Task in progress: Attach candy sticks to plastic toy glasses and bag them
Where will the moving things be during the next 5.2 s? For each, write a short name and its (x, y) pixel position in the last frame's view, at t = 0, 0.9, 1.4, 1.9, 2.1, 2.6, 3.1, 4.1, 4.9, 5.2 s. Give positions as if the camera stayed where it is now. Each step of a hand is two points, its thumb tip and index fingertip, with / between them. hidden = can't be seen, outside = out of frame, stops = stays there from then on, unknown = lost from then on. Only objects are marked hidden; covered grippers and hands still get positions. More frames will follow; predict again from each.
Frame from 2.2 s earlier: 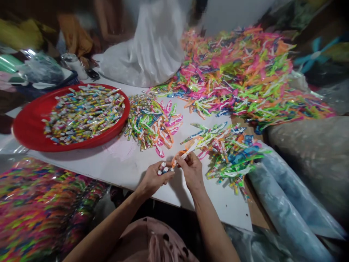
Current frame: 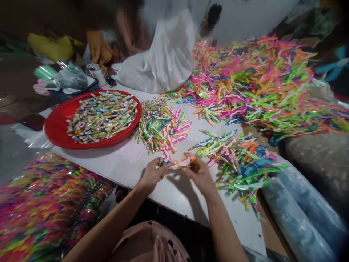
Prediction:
orange toy glasses: (181, 162) (198, 157) (198, 158) (197, 160) (196, 161) (197, 158) hidden hidden hidden hidden
orange toy glasses: hidden hidden hidden hidden hidden hidden (185, 141) (198, 156) (195, 158) (193, 159)
bunch of candy sticks: (161, 164) (174, 171) (175, 174) (175, 174) (175, 174) (176, 172) (164, 160) (170, 164) (176, 174) (174, 176)
left hand: (172, 163)/(166, 167) (180, 174)/(180, 172) (183, 177)/(183, 171) (182, 178)/(180, 180) (181, 176)/(180, 180) (182, 175)/(180, 177) (167, 160)/(166, 159) (177, 165)/(178, 164) (181, 178)/(184, 173) (180, 179)/(183, 173)
right hand: (181, 166)/(182, 155) (186, 160)/(187, 162) (190, 160)/(189, 164) (188, 163)/(190, 168) (188, 163)/(190, 169) (185, 161)/(187, 166) (191, 142)/(194, 135) (189, 158)/(188, 154) (189, 160)/(188, 161) (188, 162)/(187, 164)

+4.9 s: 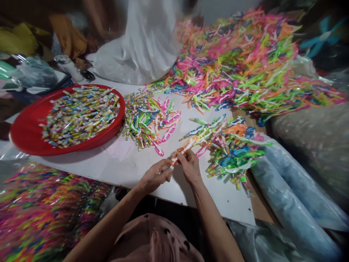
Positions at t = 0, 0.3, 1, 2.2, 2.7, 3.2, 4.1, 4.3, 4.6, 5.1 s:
orange toy glasses: (184, 148) (183, 150) (229, 125) hidden hidden hidden hidden hidden hidden hidden
pink toy glasses: hidden hidden hidden (179, 147) (182, 148) (184, 148) (206, 147) stops
bunch of candy sticks: (167, 167) (166, 169) (154, 172) (164, 163) (168, 166) (169, 167) hidden hidden hidden hidden
left hand: (173, 170)/(175, 164) (172, 171)/(175, 165) (160, 155)/(162, 153) (166, 163)/(169, 160) (170, 168)/(172, 165) (172, 168)/(173, 166) (141, 140)/(139, 139) (143, 141)/(141, 137) (140, 147)/(141, 139) (144, 142)/(152, 142)
right hand: (178, 152)/(178, 153) (178, 153)/(177, 156) (217, 134)/(221, 135) (174, 150)/(176, 149) (174, 152)/(178, 154) (180, 151)/(185, 155) (171, 171)/(166, 168) stops

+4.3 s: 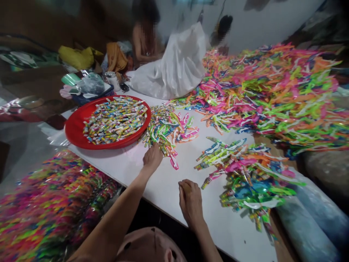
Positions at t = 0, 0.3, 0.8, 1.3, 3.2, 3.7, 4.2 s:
left hand: (160, 151)/(159, 146) (157, 156)/(159, 149) (162, 153)/(169, 154) (168, 157)/(169, 153) unknown

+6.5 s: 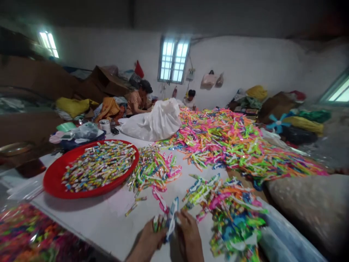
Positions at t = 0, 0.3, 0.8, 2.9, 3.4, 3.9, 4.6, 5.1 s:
pink toy glasses: (160, 199) (160, 199) (160, 199) (160, 199) (160, 199) (158, 210) (169, 208) (170, 213)
blue toy glasses: (172, 217) (185, 226) (192, 208) hidden hidden hidden hidden hidden
bunch of candy sticks: hidden (163, 233) (157, 219) (142, 216) (130, 228) (139, 216) (146, 227) (148, 234)
right hand: (177, 227)/(175, 215) (176, 231)/(176, 232) (181, 213)/(182, 215) unknown

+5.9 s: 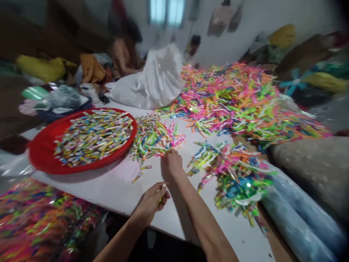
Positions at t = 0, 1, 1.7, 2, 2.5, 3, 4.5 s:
orange toy glasses: (171, 150) (189, 175) (188, 177) (190, 181) hidden hidden hidden
green toy glasses: hidden (194, 211) (190, 202) (189, 199) (187, 194) (168, 203) (186, 183)
bunch of candy sticks: (163, 189) (164, 188) (169, 201) (172, 202) (169, 194) (168, 194) (170, 200)
left hand: (168, 186)/(169, 184) (168, 185)/(170, 184) (177, 200)/(177, 198) (180, 199)/(179, 196) (175, 197)/(171, 186) (174, 192)/(172, 182) (174, 201)/(172, 200)
right hand: (175, 156)/(173, 155) (179, 177)/(179, 178) (178, 184)/(180, 186) (187, 180)/(189, 183) (195, 208)/(192, 207) (169, 212)/(172, 206) (176, 187)/(178, 191)

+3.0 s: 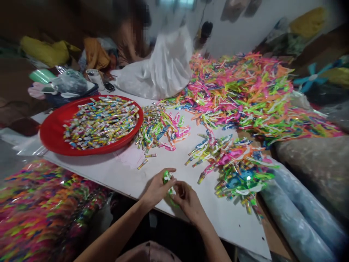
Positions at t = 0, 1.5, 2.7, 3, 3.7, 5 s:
green toy glasses: (170, 186) (188, 169) (187, 181) (191, 169) (192, 173) hidden
bunch of candy sticks: (170, 179) (172, 184) (168, 177) (169, 183) (173, 188) hidden
left hand: (176, 178)/(174, 169) (176, 185)/(174, 185) (174, 175)/(171, 179) (173, 182)/(172, 181) (176, 189)/(177, 184) (145, 151)/(150, 153)
right hand: (171, 195)/(173, 190) (178, 173)/(179, 177) (182, 180)/(178, 174) (182, 170)/(180, 166) (184, 174)/(182, 171) (154, 148)/(154, 147)

